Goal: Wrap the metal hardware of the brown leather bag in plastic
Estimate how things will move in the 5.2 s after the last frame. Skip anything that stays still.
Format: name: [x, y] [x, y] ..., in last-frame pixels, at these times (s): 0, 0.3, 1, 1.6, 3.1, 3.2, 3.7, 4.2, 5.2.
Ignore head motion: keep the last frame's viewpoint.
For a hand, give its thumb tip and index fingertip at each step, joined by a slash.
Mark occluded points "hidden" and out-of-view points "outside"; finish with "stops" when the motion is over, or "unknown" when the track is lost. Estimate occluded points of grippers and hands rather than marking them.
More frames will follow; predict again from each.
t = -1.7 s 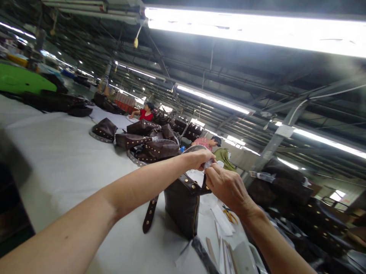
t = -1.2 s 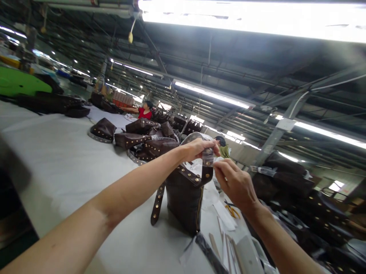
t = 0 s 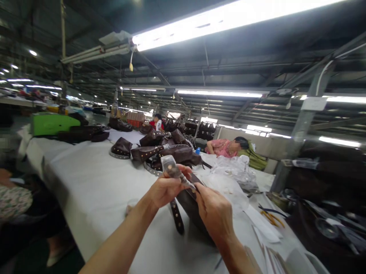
brown leather bag with plastic-wrapped studded strap: [192, 205] [194, 207] [201, 217] [199, 213] [197, 207] [197, 207] [199, 207] stops
left hand: [185, 184]/[186, 173] [184, 205]/[182, 209] [201, 232]/[198, 248] [196, 217]/[197, 231] [207, 155]/[203, 156] [207, 154]/[203, 156] [215, 178]/[215, 174] [212, 170]/[214, 175] [219, 173]/[222, 177]
right hand: [199, 189]/[195, 186] [203, 194]/[199, 186] [208, 205]/[204, 211] [209, 200]/[210, 211] [217, 176]/[210, 178] [215, 173]/[212, 178] [214, 164]/[213, 167] [214, 163]/[212, 164] [221, 167]/[223, 174]

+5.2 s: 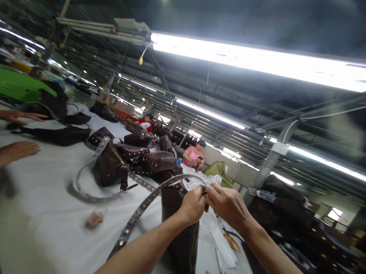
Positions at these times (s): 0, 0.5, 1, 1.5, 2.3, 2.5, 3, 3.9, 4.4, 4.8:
brown leather bag with plastic-wrapped studded strap: [181, 227] [182, 228] [185, 231] [183, 229] [201, 222] [200, 234] [189, 233] stops
right hand: [212, 191]/[211, 198] [208, 189]/[206, 195] [215, 196]/[213, 203] [213, 199]/[211, 205] [209, 198]/[211, 195] [210, 203]/[210, 204] [206, 199]/[203, 204] [210, 195]/[203, 194] [210, 194]/[209, 201] [209, 196]/[209, 205]

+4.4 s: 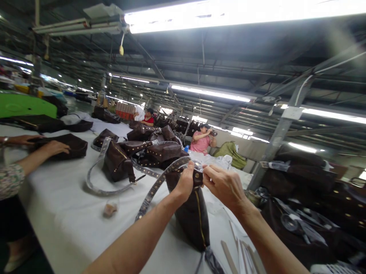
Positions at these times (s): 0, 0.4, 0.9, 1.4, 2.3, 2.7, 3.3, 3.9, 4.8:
brown leather bag with plastic-wrapped studded strap: [189, 208] [189, 210] [187, 207] [188, 209] [190, 208] [196, 209] [194, 198] [187, 204] [186, 212]
left hand: [193, 160]/[202, 173] [188, 145]/[197, 150] [186, 139]/[191, 141] [190, 134]/[198, 141] [196, 161]/[196, 163] [198, 159]/[197, 161] [197, 156]/[197, 161] [190, 161]/[190, 162] [195, 167]/[195, 166]
right hand: [208, 172]/[208, 178] [206, 174]/[207, 182] [196, 185]/[196, 170] [196, 172]/[192, 174] [203, 170]/[199, 167] [204, 169]/[200, 166] [202, 167]/[197, 163] [198, 169]/[194, 166] [199, 171]/[198, 169]

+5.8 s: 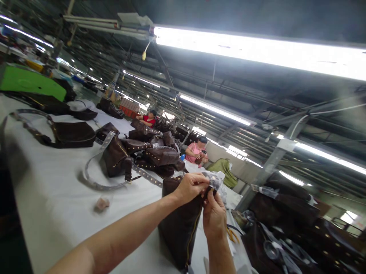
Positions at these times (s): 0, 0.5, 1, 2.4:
left hand: [211, 185]/[211, 188] [206, 185]/[208, 189] [211, 182]/[209, 189] [204, 184]/[202, 190]

